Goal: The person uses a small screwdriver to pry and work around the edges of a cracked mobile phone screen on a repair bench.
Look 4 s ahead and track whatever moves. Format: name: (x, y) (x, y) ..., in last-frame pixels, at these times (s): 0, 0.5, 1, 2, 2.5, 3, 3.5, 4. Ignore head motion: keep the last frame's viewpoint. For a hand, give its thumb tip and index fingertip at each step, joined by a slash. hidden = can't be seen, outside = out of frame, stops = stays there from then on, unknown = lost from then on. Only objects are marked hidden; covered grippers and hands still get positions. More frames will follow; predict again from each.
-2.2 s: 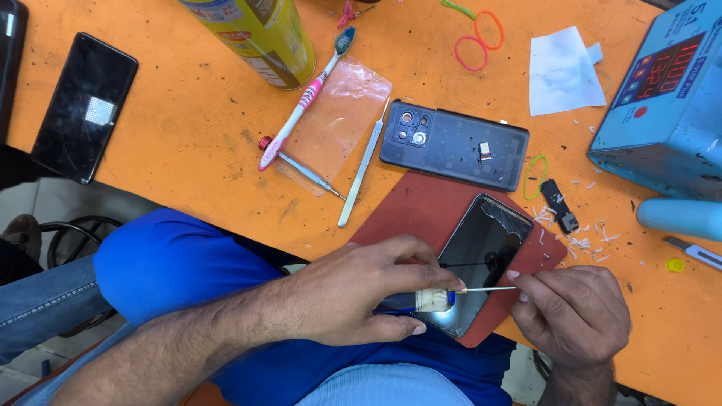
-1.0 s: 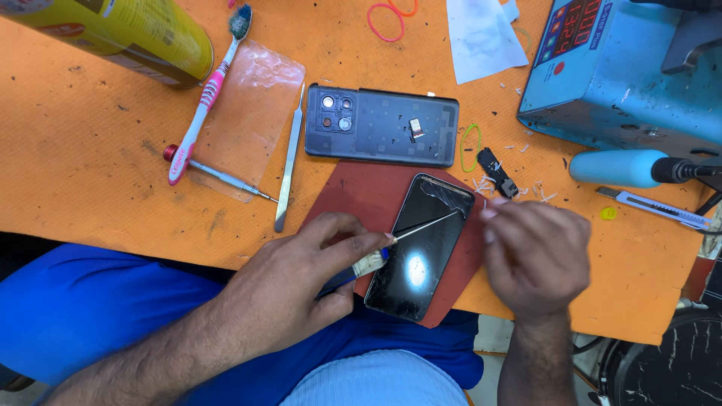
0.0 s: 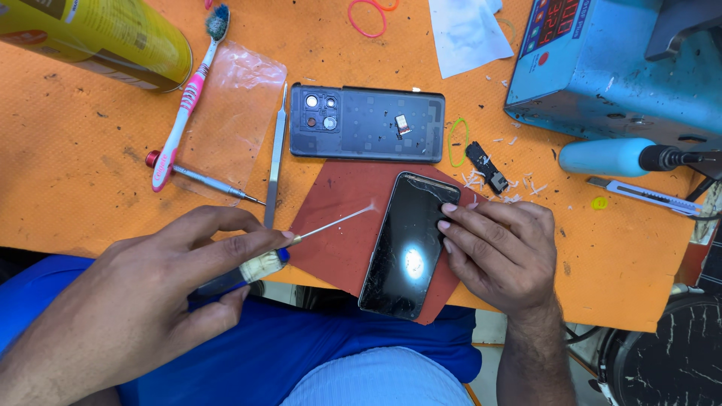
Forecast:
blue-handled electric screwdriver tool: (255, 270) (360, 300) (348, 305) (359, 263) (308, 277) (360, 303) stops
left hand: (239, 302)/(283, 237) (351, 331)/(389, 276) (334, 332)/(382, 278) (347, 296)/(378, 234) (289, 308)/(333, 251) (342, 329)/(387, 277) (351, 329)/(400, 274) (343, 329)/(393, 274)
right hand: (451, 234)/(448, 226) (451, 255)/(451, 246) (540, 227)/(536, 226) (455, 244)/(448, 239) (443, 248)/(445, 241) (454, 259)/(452, 249) (481, 246)/(483, 249) (521, 233)/(518, 234)

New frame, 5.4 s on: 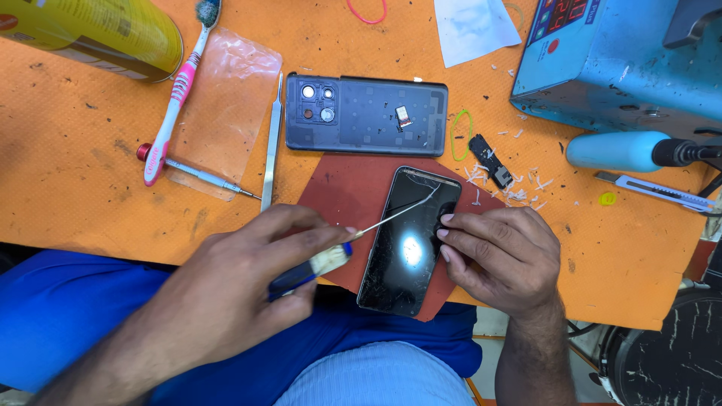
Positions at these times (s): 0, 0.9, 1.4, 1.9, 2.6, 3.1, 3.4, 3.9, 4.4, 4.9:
blue-handled electric screwdriver tool: (323, 263) (248, 333) (361, 300) (367, 295) (332, 260) (329, 254) (326, 250) (310, 259) (343, 316) (344, 321)
left hand: (305, 296)/(344, 237) (213, 359)/(284, 310) (349, 333)/(390, 276) (350, 330)/(397, 267) (319, 292)/(352, 230) (318, 286)/(343, 220) (316, 284)/(341, 219) (303, 293)/(332, 234) (334, 357)/(378, 296) (335, 361)/(369, 297)
right hand: (444, 241)/(446, 233) (448, 240)/(452, 234) (458, 259)/(453, 251) (477, 237)/(479, 235) (538, 191)/(538, 182) (453, 230)/(446, 218) (441, 233)/(433, 220) (442, 236)/(438, 223) (448, 275)/(440, 269) (460, 280)/(481, 273)

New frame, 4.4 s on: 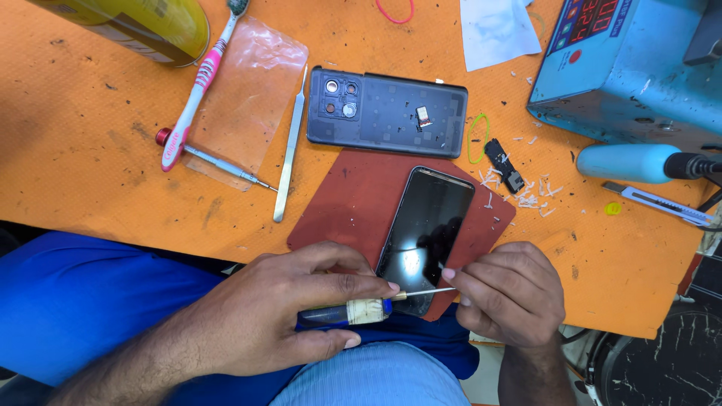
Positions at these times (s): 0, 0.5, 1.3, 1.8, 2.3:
blue-handled electric screwdriver tool: (359, 311) (361, 315) (347, 26) outside outside
white cleaning cloth: (498, 32) (498, 32) (498, 32) (498, 32) (522, 9)
left hand: (348, 351)/(395, 292) (350, 355)/(386, 293) (332, 52)/outside unknown
right hand: (460, 275)/(453, 270) (472, 281)/(493, 276) (581, 190)/(601, 177) (467, 263)/(439, 236) (430, 281)/(381, 244)

